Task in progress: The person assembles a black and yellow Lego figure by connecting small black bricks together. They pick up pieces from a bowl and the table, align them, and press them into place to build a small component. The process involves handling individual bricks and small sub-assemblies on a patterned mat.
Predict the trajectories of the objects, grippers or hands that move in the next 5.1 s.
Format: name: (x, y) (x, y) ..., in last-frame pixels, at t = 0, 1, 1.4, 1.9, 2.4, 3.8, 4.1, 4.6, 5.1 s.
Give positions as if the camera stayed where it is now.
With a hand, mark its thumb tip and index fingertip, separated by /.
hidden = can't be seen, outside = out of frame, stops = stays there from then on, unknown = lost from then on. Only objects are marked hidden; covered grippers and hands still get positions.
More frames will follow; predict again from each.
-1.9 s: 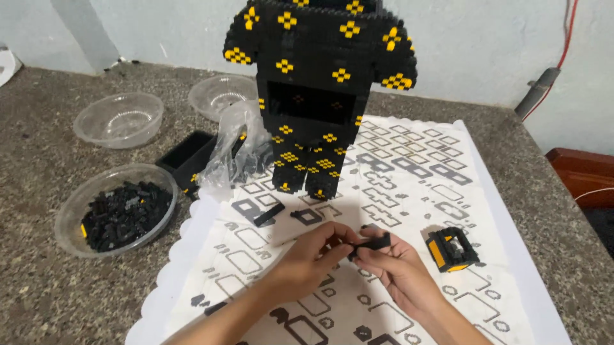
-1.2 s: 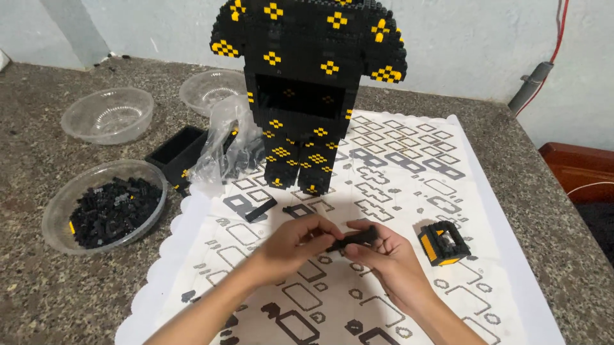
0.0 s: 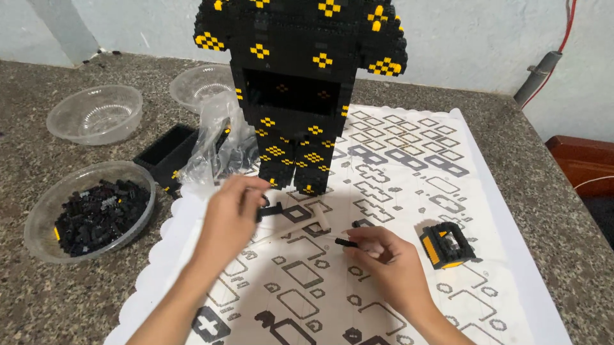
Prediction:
left hand: (255, 196)/(269, 188) (335, 243)/(340, 238) (337, 244)/(338, 236) (337, 243)/(337, 237) (334, 241)/(335, 236) (336, 242)/(336, 239) stops

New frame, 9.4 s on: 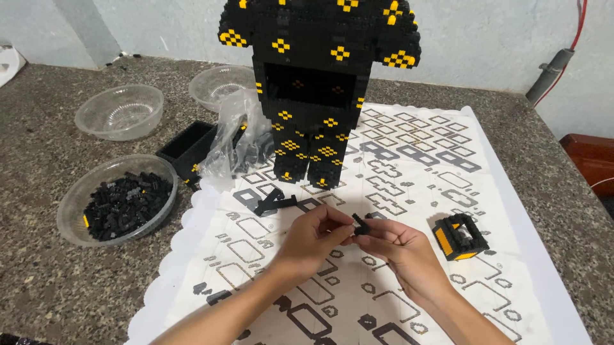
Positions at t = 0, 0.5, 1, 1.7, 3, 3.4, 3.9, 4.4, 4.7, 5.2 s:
small black brick piece: (361, 225) (364, 222) (360, 221) (361, 224) (357, 227) (357, 229) (355, 234) (348, 245) stops
small white plastic mallet: hidden hidden hidden hidden hidden hidden (327, 212) (334, 221) (338, 227) (346, 238)
left hand: (350, 228)/(350, 226) (352, 224)/(357, 221) (349, 225)/(352, 222) (348, 226)/(351, 226) (347, 228)/(347, 226) (346, 231)/(346, 229) (307, 206)/(312, 205) (317, 208)/(316, 213) (330, 231)/(332, 239) (339, 241)/(330, 255)
right hand: (362, 243)/(362, 222) (364, 241)/(366, 221) (357, 237)/(360, 219) (358, 240)/(361, 218) (355, 243)/(357, 221) (355, 246)/(354, 222) (355, 243)/(354, 231) (354, 254)/(351, 229) (361, 251)/(357, 225) (371, 254)/(354, 224)

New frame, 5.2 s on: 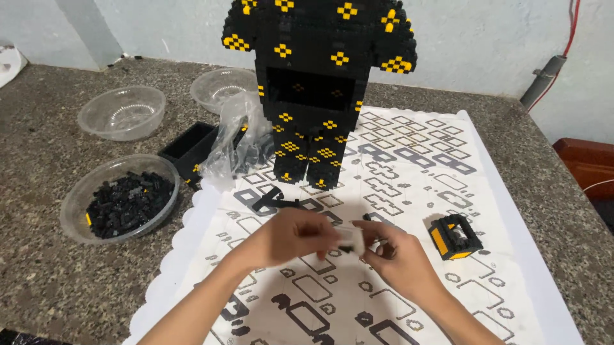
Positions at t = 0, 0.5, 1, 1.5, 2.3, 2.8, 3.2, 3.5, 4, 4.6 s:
small white plastic mallet: (345, 238) (347, 230) (344, 223) (352, 230) (303, 182) (278, 156) (299, 168) (318, 184) (314, 181) (326, 197)
gray brick separator tool: hidden hidden hidden hidden hidden (376, 249) (371, 250) (368, 251) (388, 210) (402, 227)
left hand: (338, 241)/(330, 255) (338, 230)/(330, 246) (333, 224)/(335, 230) (343, 231)/(342, 245) (322, 219)/(332, 222) (273, 170)/(278, 164) (294, 180)/(297, 175) (314, 189)/(316, 194) (309, 186)/(313, 197) (319, 200)/(323, 208)
right hand: (369, 255)/(352, 225) (360, 250)/(355, 228) (360, 249)/(351, 231) (352, 258)/(352, 228) (355, 257)/(351, 229) (354, 253)/(350, 235) (357, 252)/(350, 231) (348, 258)/(346, 246) (392, 212)/(393, 204) (377, 225)/(374, 212)

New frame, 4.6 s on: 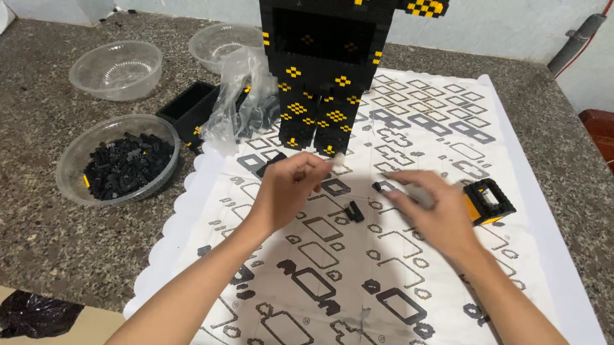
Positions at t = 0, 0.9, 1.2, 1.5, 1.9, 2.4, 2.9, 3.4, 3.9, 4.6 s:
long black brick assembly: (294, 169) (294, 169) (291, 170) (288, 170) (301, 160) (362, 198) (361, 189) (361, 188) (370, 192) (372, 192)
small white plastic mallet: (335, 161) (325, 169) (322, 172) stops
gray brick separator tool: (414, 194) (393, 218) (395, 218) (397, 217) (398, 219) hidden hidden hidden hidden hidden
left hand: (327, 164)/(331, 172) (328, 186)/(341, 177) (318, 177)/(325, 171) (288, 180)/(283, 156) (298, 167)/(299, 160) (351, 197)/(358, 187) (349, 195)/(355, 172) (350, 193)/(354, 176) (361, 207)/(362, 192) (360, 207)/(365, 191)
right hand: (388, 192)/(385, 178) (366, 217)/(357, 201) (377, 213)/(361, 199) (377, 212)/(362, 200) (376, 213)/(362, 201) (371, 212)/(366, 190) (382, 207)/(374, 195) (378, 204)/(391, 217) (386, 201)/(376, 186) (389, 198)/(379, 189)

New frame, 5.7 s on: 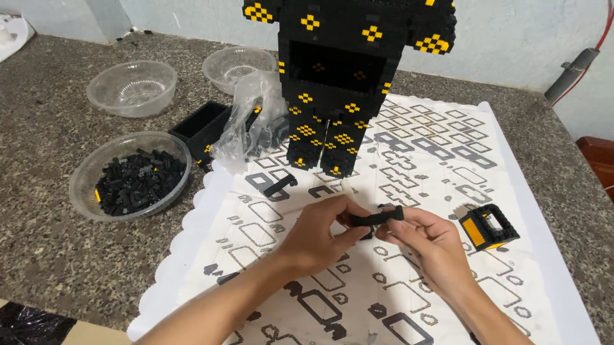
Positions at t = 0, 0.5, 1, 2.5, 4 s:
long black brick assembly: (376, 218) (360, 229) (359, 224) (364, 237) (369, 235)
left hand: (364, 228)/(368, 221) (375, 232)/(381, 223) (372, 226)/(372, 221) (367, 237)/(372, 237) (366, 219)/(363, 221)
right hand: (394, 226)/(384, 213) (376, 239)/(370, 239) (377, 236)/(364, 237) (368, 246)/(357, 251) (371, 237)/(375, 223)

